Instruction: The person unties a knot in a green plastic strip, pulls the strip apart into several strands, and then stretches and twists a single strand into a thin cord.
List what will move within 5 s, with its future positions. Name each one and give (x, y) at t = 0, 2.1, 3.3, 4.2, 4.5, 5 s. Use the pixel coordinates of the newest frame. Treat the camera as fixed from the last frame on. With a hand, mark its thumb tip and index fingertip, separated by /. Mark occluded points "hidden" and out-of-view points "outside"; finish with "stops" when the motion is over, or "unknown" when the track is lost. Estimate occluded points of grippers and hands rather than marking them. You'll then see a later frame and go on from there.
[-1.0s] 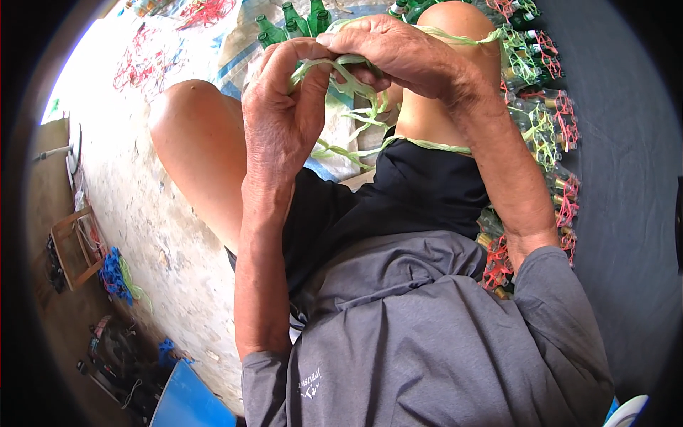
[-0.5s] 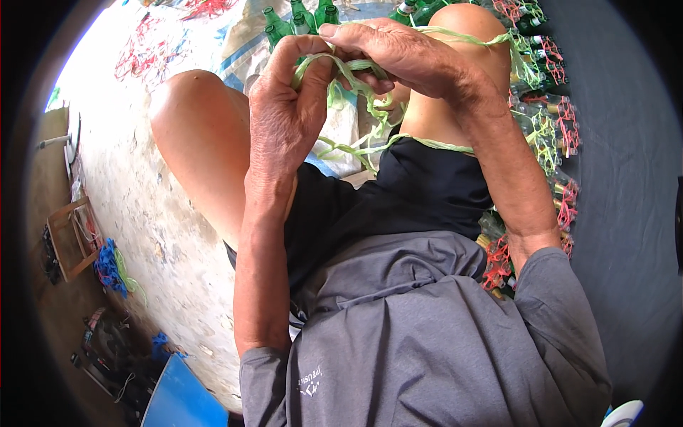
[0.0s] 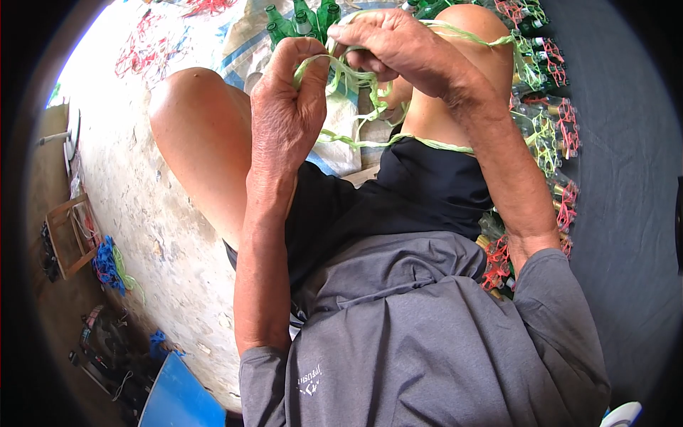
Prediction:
light green plastic strip: (368, 83) (397, 52) (403, 35) (318, 97) (323, 100) (326, 99)
left hand: (323, 61)/(322, 54) (306, 70)/(306, 65) (202, 21)/(214, 0) unknown

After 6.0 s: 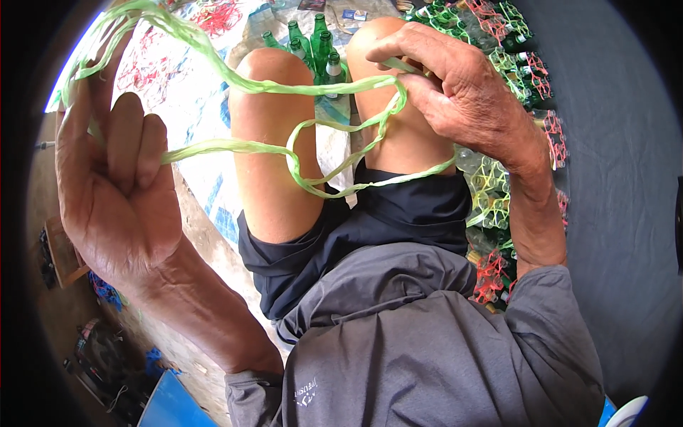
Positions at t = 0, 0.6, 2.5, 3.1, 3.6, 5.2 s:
light green plastic strip: (309, 123) (314, 117) (384, 121) (374, 129) (367, 119) (519, 137)
left hand: (75, 116)/(103, 57) (175, 51)/(175, 27) (329, 100)/(327, 79) (324, 97)/(325, 79) (325, 82)/(330, 60) (262, 60)/(276, 60)
right hand: (410, 68)/(381, 53) (400, 65)/(355, 55) (365, 74)/(345, 87) (414, 71)/(410, 76) (394, 149)/(388, 125) unknown

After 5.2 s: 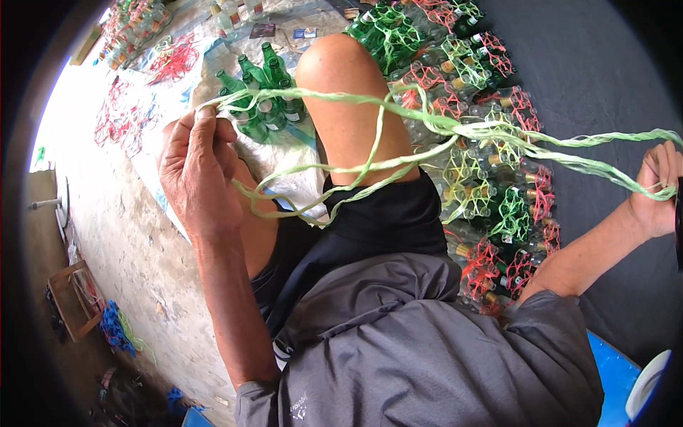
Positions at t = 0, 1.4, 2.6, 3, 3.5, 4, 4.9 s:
light green plastic strip: (448, 128) (412, 152) (339, 204) (337, 196) (338, 180) (326, 179) (303, 107)
left hand: (205, 112)/(217, 108) (171, 122)/(176, 113) (97, 121)/(102, 108) (85, 134)/(87, 125) (78, 127)/(85, 110) (100, 78)/(117, 52) unknown

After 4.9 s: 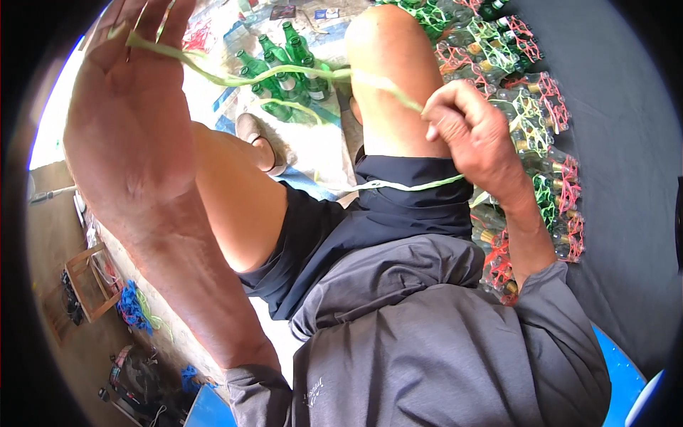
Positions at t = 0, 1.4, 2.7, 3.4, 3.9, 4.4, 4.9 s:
light green plastic strip: (331, 75) (438, 55) (384, 16) (389, 24) (570, 1) hidden hidden
right hand: (433, 110)/(434, 118) (575, 122)/(570, 124) (478, 66)/(473, 73) (321, 137)/(311, 121) (532, 36)/(512, 37) unknown

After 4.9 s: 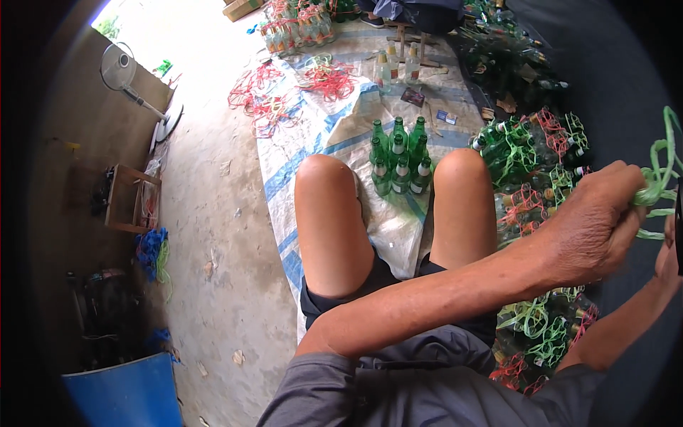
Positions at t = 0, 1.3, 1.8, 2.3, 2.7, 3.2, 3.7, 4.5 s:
light green plastic strip: (656, 187) (511, 269) (522, 240) (503, 255) (525, 236) (548, 255) (582, 237) (583, 269)
left hand: (636, 208)/(631, 204) (452, 259)/(463, 245) (377, 303)/(385, 288) (485, 268)/(493, 249) (495, 245)/(492, 254) (505, 285)/(502, 289) (520, 256)/(530, 231) (532, 287)/(536, 256)

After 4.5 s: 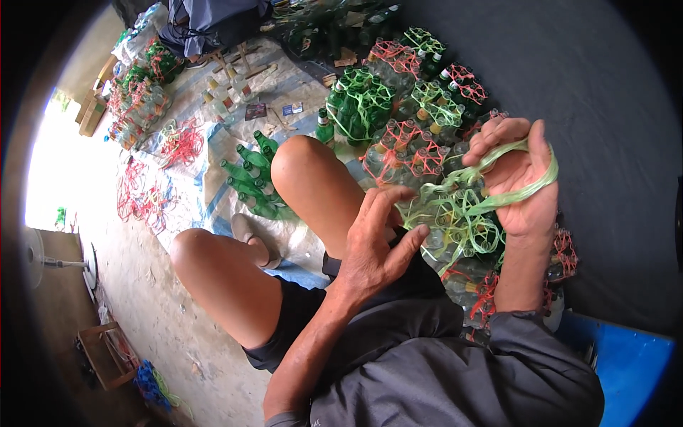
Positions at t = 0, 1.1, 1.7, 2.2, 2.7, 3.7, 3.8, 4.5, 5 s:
light green plastic strip: (470, 181) (432, 186) (373, 207) (377, 208) (382, 240) (331, 265) (330, 264) (324, 260) (331, 256)
left hand: (427, 231)/(412, 198) (339, 233)/(334, 233) (304, 232)/(308, 228) (326, 217)/(328, 204) (369, 244)/(366, 231) (307, 280)/(306, 281) (306, 280)/(304, 281) (283, 286)/(283, 289) (293, 285)/(292, 283)
right hand: (546, 121)/(504, 132) (513, 142)/(493, 146) (397, 207)/(388, 213) (442, 206)/(429, 193) (352, 273)/(337, 206) (357, 258)/(361, 254) (358, 257)/(362, 254) (367, 242)/(374, 240) (368, 238)/(375, 237)

